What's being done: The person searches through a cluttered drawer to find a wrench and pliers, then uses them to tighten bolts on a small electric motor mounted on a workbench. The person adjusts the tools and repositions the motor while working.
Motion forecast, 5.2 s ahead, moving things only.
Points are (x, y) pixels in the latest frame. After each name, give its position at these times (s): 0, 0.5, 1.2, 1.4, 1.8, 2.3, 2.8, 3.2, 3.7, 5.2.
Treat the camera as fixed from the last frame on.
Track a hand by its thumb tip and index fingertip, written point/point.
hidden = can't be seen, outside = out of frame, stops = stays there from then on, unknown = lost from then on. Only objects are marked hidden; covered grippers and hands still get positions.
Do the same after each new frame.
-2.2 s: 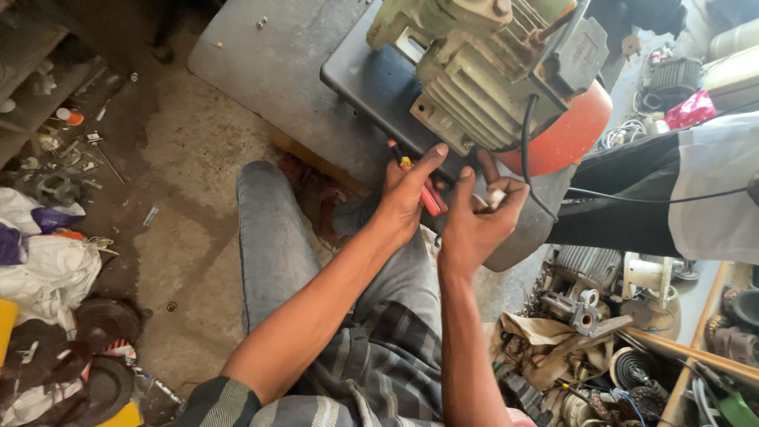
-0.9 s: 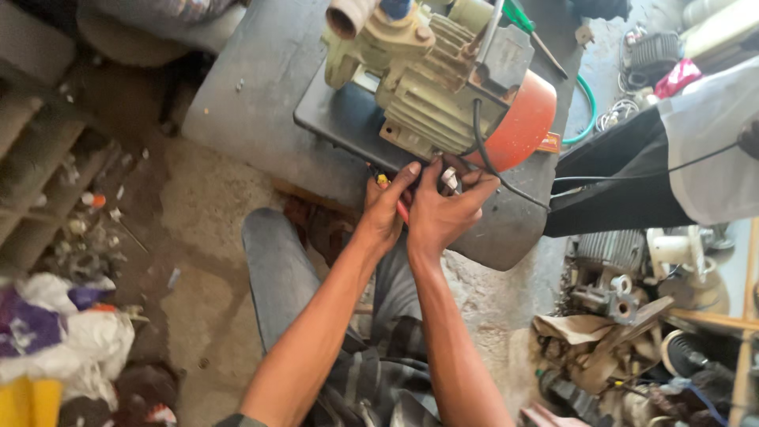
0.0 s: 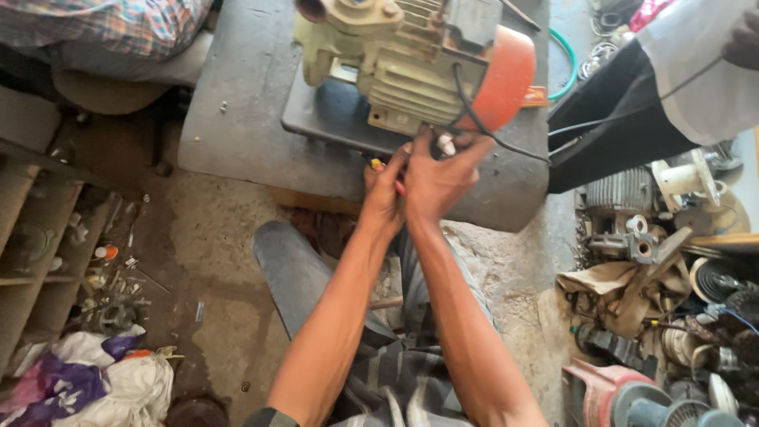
red-handled pliers: (384, 172) (383, 172) (380, 171) (379, 171) (376, 166) (374, 162) (377, 163) (379, 164) (382, 259) (437, 239)
silver ring wrench: (446, 145) (444, 146) (439, 146) (438, 149) (438, 149) (438, 146) (440, 144) (441, 140) hidden (408, 246)
left hand: (408, 150)/(407, 149) (406, 150)/(408, 146) (403, 150)/(406, 153) (403, 151)/(403, 153) (403, 149)/(406, 147) (402, 146)/(406, 141) (400, 147)/(403, 144) (402, 145)/(400, 141) (400, 277)/(404, 238) (410, 182)/(412, 179)
right hand: (426, 129)/(460, 143) (426, 127)/(459, 141) (425, 129)/(454, 140) (426, 129)/(454, 143) (426, 128)/(453, 137) (427, 122)/(453, 130) (425, 122)/(448, 134) (426, 119)/(448, 133) (452, 185)/(430, 206) (414, 204)/(410, 217)

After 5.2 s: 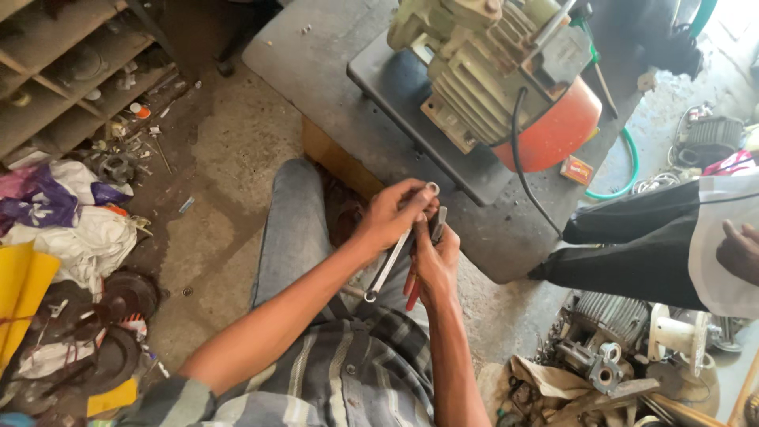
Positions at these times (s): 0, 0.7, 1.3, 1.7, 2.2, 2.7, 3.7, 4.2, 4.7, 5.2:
red-handled pliers: (425, 255) (445, 312) (441, 312) (447, 315) (444, 313) (450, 316) (405, 333) (418, 321) (466, 298) (480, 236)
silver ring wrench: (396, 247) (419, 214) (410, 210) (416, 212) (447, 230) (420, 212) (412, 208) (417, 212) stops
left hand: (429, 192)/(433, 192) (445, 166)/(449, 162) (445, 176)/(449, 170) (439, 172)/(444, 168) (444, 186)/(453, 170) (450, 157)/(458, 161) (451, 157)/(457, 155) (457, 156)/(462, 153) (451, 158)/(453, 162) (453, 160)/(457, 162)
right hand: (421, 213)/(412, 224) (445, 271)/(434, 275) (439, 274)/(430, 279) (445, 276)/(436, 278) (439, 274)/(431, 279) (445, 278)/(437, 281) (399, 353)/(409, 299) (407, 343)/(425, 302) (454, 327)/(474, 280) (486, 268)/(505, 242)

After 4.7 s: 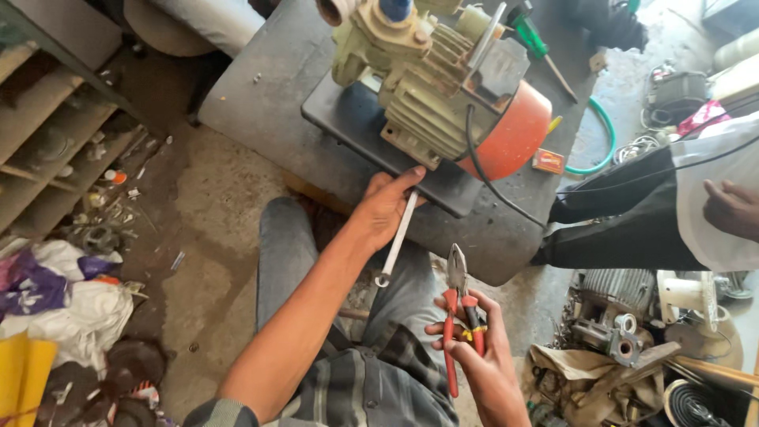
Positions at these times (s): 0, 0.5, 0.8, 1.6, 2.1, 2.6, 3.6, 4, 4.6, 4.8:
red-handled pliers: (460, 308) (461, 246) (485, 220) (432, 213) (474, 202) (423, 212) (425, 214) (472, 205) (471, 210) (434, 218)
right hand: (453, 342)/(465, 288) (473, 276)/(486, 247) (501, 263)/(511, 223) (405, 260)/(435, 230) (480, 249)/(479, 198) (381, 262)/(432, 208) (396, 265)/(438, 230) (477, 251)/(508, 205) (469, 246)/(519, 226) (405, 259)/(454, 247)

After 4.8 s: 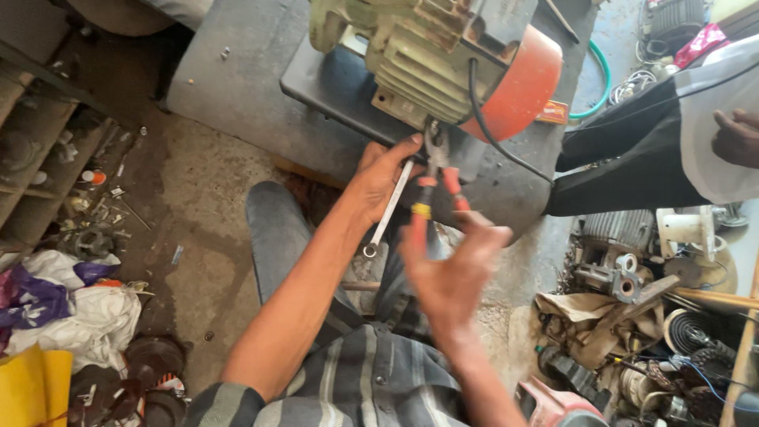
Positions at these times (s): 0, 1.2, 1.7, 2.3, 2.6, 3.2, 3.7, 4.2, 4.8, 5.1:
red-handled pliers: (438, 184) (453, 178) (475, 166) (472, 170) (477, 167) (476, 166) (440, 183) (479, 166) (452, 183) (477, 166)
right hand: (411, 231)/(461, 213) (450, 248)/(502, 183) (502, 216)/(514, 148) (487, 230)/(512, 161) (492, 213)/(504, 152) (491, 221)/(506, 151) (427, 242)/(476, 185) (492, 207)/(498, 149) (445, 223)/(481, 176) (484, 210)/(495, 147)

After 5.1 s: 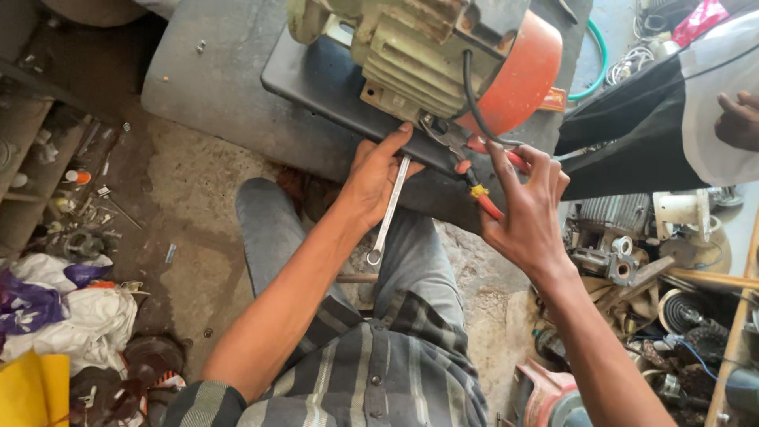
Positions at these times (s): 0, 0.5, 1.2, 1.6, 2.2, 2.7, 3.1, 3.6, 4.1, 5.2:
red-handled pliers: (472, 158) (435, 180) (477, 166) (443, 191) (472, 154) (461, 172) (437, 187) (477, 159) (476, 168) (470, 219)
silver ring wrench: (393, 203) (392, 205) (393, 208) (394, 216) (388, 198) (391, 202) (394, 210) (392, 203) (388, 210) (363, 216)
left hand: (407, 126)/(419, 127) (407, 128)/(422, 133) (407, 133)/(422, 138) (409, 143)/(425, 153) (404, 126)/(414, 126) (409, 127)/(423, 130) (411, 134)/(427, 141) (409, 131)/(422, 134) (406, 136)/(421, 144) (385, 166)/(386, 148)
right hand: (480, 204)/(490, 138) (430, 224)/(467, 174) (501, 213)/(491, 146) (439, 236)/(472, 178) (488, 197)/(484, 133) (471, 221)/(482, 152) (432, 237)/(464, 179) (485, 201)/(492, 145) (495, 214)/(493, 159) (464, 246)/(500, 209)

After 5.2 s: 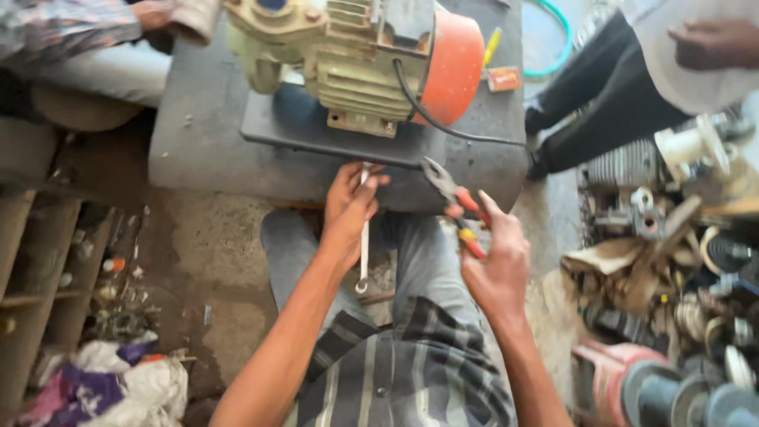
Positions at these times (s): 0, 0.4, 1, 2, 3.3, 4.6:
red-handled pliers: (459, 206) (478, 143) (473, 141) hidden hidden hidden
silver ring wrench: (364, 231) (201, 147) hidden (284, 136) hidden (284, 137)
green and orange pump motor on base plate: (362, 57) (362, 57) (366, 52) (364, 31) (362, 21) (381, 34)
left hand: (372, 181)/(369, 166) (200, 87)/(222, 95) (275, 39)/(263, 29) (287, 138)/(280, 129) (290, 155)/(284, 138) (288, 136)/(272, 128)
right hand: (463, 233)/(484, 191) (473, 160)/(495, 133) (444, 117)/(438, 109) (398, 29)/(405, 3) (451, 79)/(456, 65) (450, 97)/(452, 99)

